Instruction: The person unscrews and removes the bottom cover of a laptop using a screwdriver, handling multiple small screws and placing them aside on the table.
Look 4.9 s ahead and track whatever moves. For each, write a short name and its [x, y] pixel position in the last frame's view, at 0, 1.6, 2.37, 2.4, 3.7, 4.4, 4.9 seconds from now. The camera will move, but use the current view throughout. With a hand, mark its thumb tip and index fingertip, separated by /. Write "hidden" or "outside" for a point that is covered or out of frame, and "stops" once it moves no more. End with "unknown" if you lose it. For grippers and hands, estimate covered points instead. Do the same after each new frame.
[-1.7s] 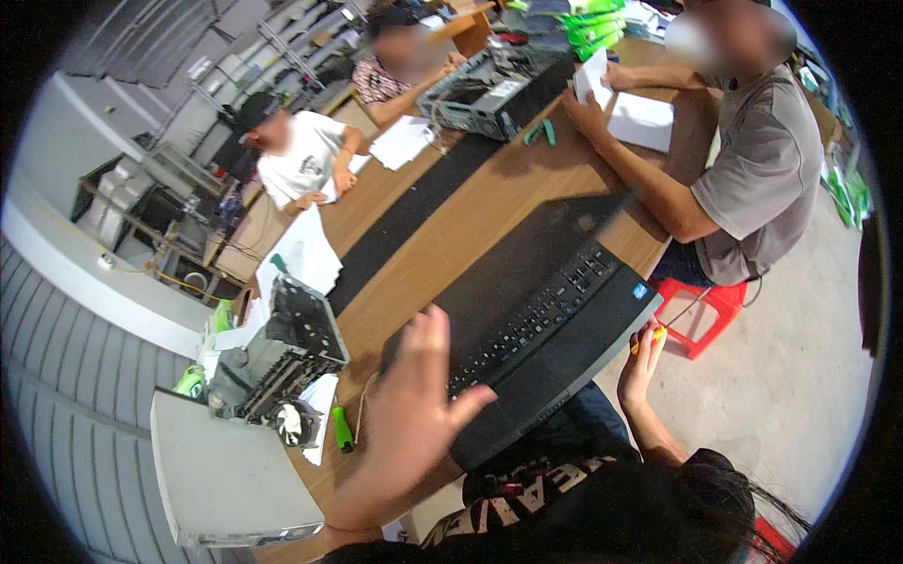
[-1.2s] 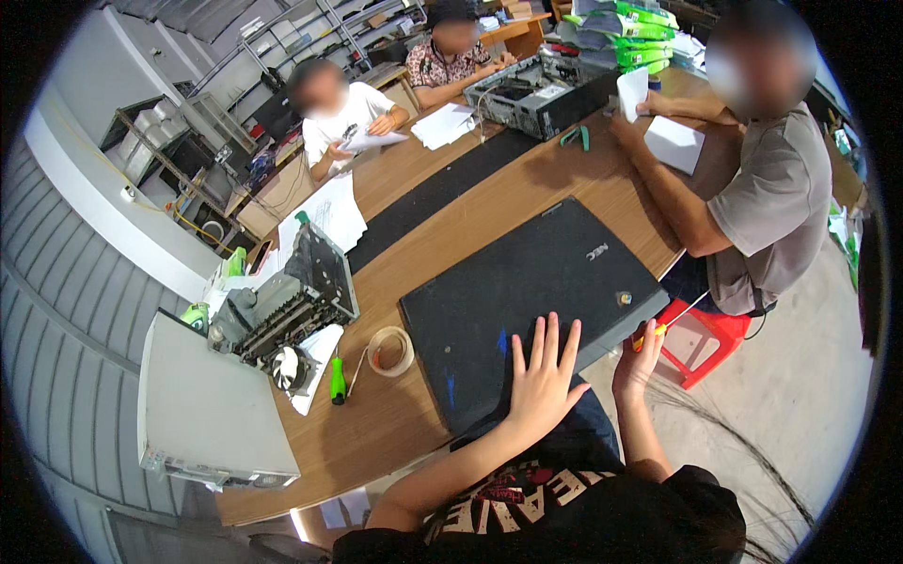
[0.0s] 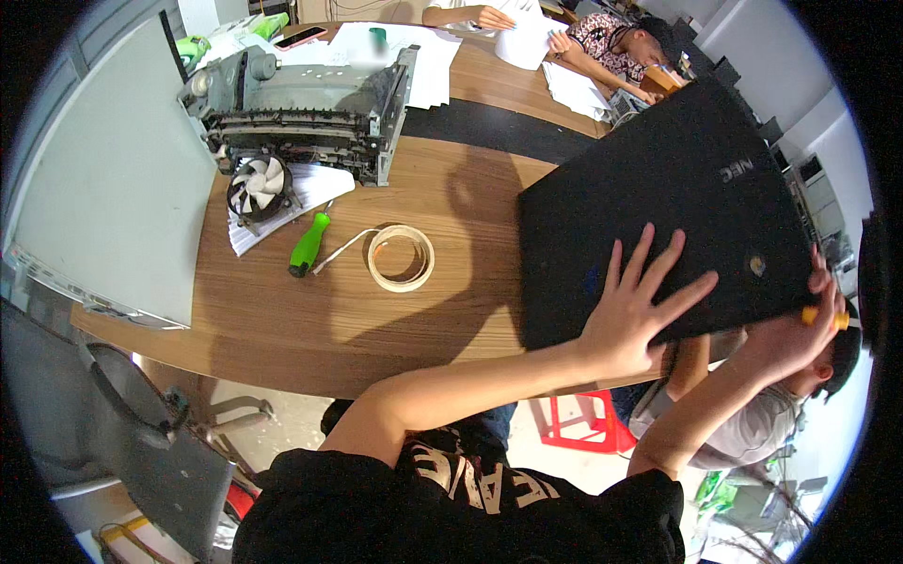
black NEC laptop: [660, 226] [583, 252] [571, 263] [571, 267] [538, 280] [534, 272] [534, 272]
yellow and red screwdriver: [838, 320] [685, 346] [678, 339] [680, 339] [667, 326] [648, 287] [619, 298]
left hand: [664, 343]/[713, 279] [605, 268]/[594, 269] [575, 289]/[581, 298] [572, 292]/[579, 303] [450, 389]/[455, 308] [439, 329]/[453, 298] [438, 307]/[460, 274]
right hand: [826, 295]/[821, 280] [681, 327]/[676, 332] [669, 320]/[662, 332] [667, 320]/[660, 333] [664, 323]/[656, 311] [689, 300]/[673, 285] [660, 286]/[639, 283]

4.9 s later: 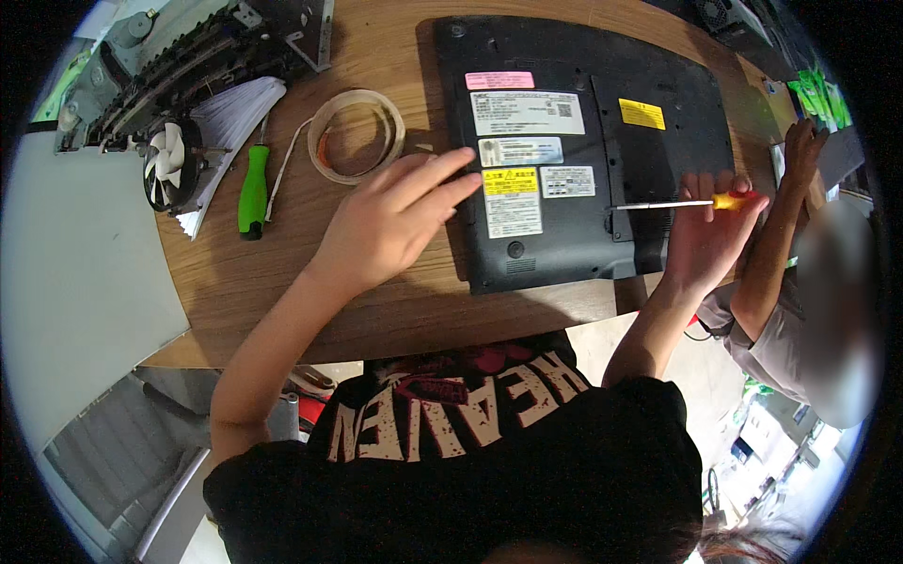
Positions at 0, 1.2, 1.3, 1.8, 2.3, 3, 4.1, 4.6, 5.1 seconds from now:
yellow and red screwdriver: [710, 203] [689, 208] [672, 180] [488, 94] [465, 74] [581, 115] [568, 137] [519, 130] [492, 158]
left hand: [450, 219]/[473, 169] [378, 162]/[386, 136] [361, 163]/[372, 146] [357, 197]/[366, 185] [361, 207]/[368, 192] unknown
right hand: [765, 202]/[740, 192] [760, 206]/[731, 185] [762, 178]/[744, 140] outside/[571, 47] outside [672, 46]/[673, 119] [623, 150]/[553, 120] [582, 119]/[497, 106] [535, 151]/[487, 144]

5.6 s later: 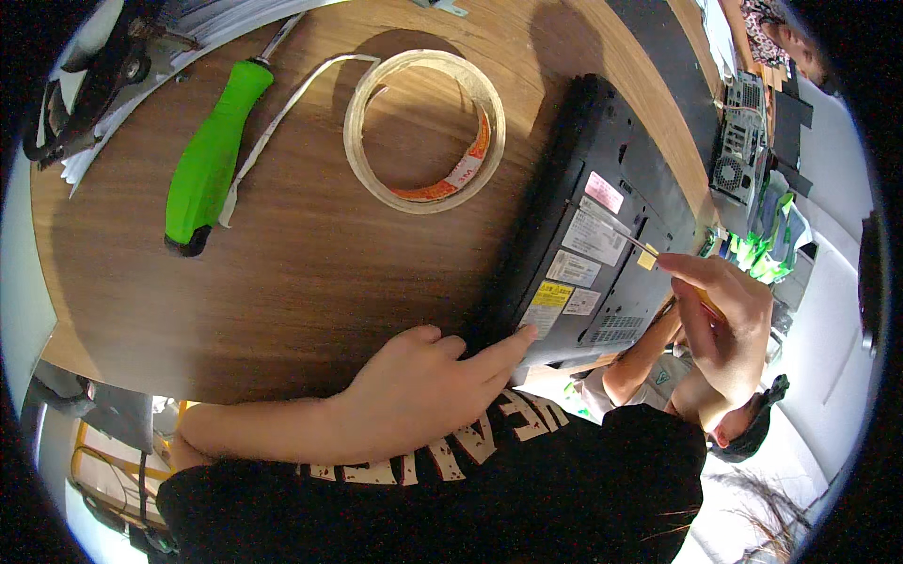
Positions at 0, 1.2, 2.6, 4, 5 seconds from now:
yellow and red screwdriver: [656, 257] [695, 326] [649, 257] [598, 271] [658, 323]
left hand: [476, 388]/[508, 348] [480, 354]/[530, 316] [495, 341]/[523, 326] [495, 326]/[468, 205] [491, 317]/[553, 238]
right hand: [683, 284]/[666, 255] [792, 385]/[729, 373] [723, 283]/[692, 295] [604, 275]/[602, 263] [656, 343]/[664, 308]

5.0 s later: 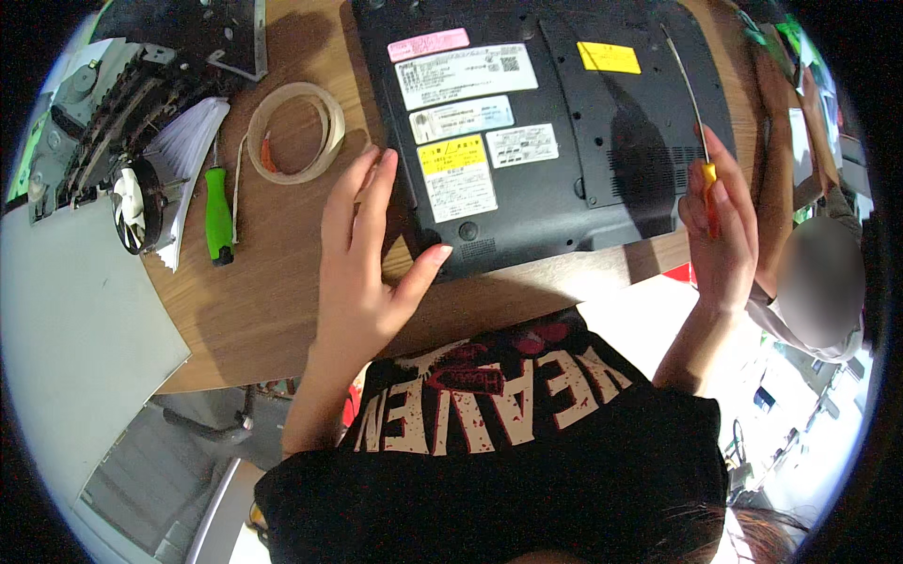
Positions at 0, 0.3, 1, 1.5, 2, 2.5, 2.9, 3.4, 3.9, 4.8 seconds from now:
yellow and red screwdriver: [704, 152] [721, 160] [807, 73] outside [670, 22] [666, 59] [682, 112] [726, 163] [705, 117] [706, 108]
left hand: [434, 248]/[389, 154] [461, 242]/[433, 135] [484, 204]/[501, 177] [480, 202]/[493, 178] [471, 202]/[486, 179] [474, 200]/[490, 175] [470, 205]/[491, 179] [475, 198]/[498, 177] [462, 193]/[477, 176] [465, 186]/[484, 170]
right hand: [716, 181]/[701, 128] [723, 188]/[728, 163] unknown

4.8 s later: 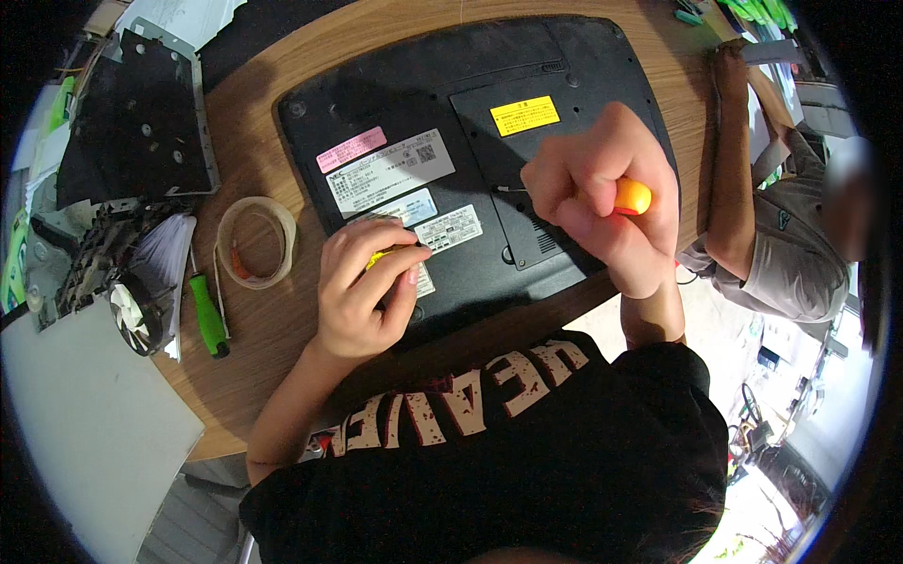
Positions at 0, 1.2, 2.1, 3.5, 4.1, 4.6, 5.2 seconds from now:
yellow and red screwdriver: [593, 195] [551, 124] [571, 161] [619, 156] [599, 160] [620, 162] [641, 184]
left hand: [408, 267]/[421, 253] [517, 181]/[528, 168] [511, 185]/[511, 168] [465, 197]/[496, 164] [466, 196]/[498, 161] [472, 199]/[502, 164] [476, 187]/[508, 157]
right hand: [567, 208]/[594, 206] [530, 153]/[540, 147] [615, 185]/[593, 112] [738, 106]/[703, 184] [759, 159]/[668, 216] [760, 151]/[684, 216] [774, 170]/[708, 227]

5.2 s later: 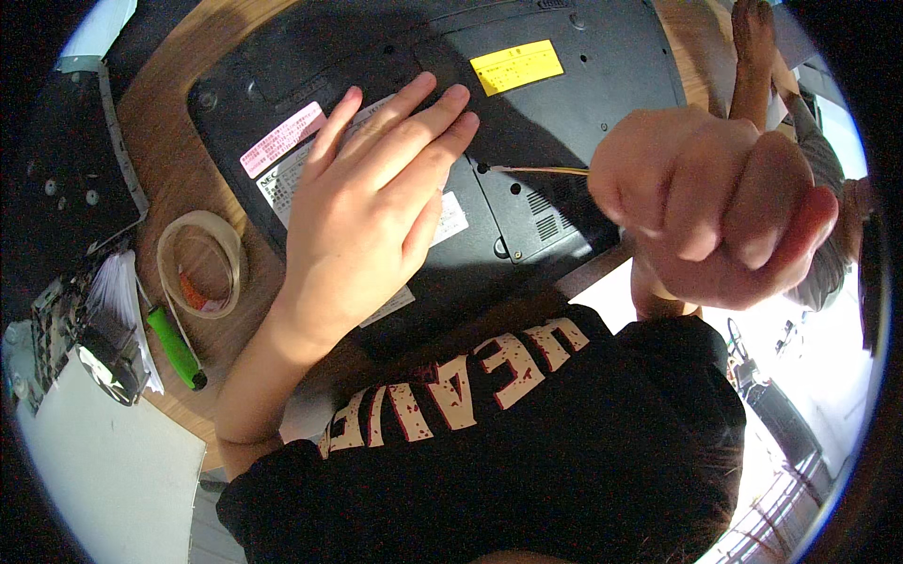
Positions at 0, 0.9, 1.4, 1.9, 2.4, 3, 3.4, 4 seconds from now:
yellow and red screwdriver: [649, 180] [633, 180] [618, 269] [588, 227] [522, 137] [505, 148] [513, 145] [467, 145]
left hand: [423, 168]/[460, 124] [415, 172]/[453, 124] [406, 178]/[447, 126] [405, 182]/[449, 128] [422, 180]/[450, 145] [453, 162]/[470, 145] [465, 169]/[471, 151] [443, 153]/[444, 138]
right hand: [827, 208]/[732, 251] [816, 218]/[712, 245] [747, 442]/[683, 367] [722, 416]/[665, 350] [668, 135]/[574, 188] [554, 204]/[562, 136] [576, 191]/[570, 134] [653, 169]/[516, 187]

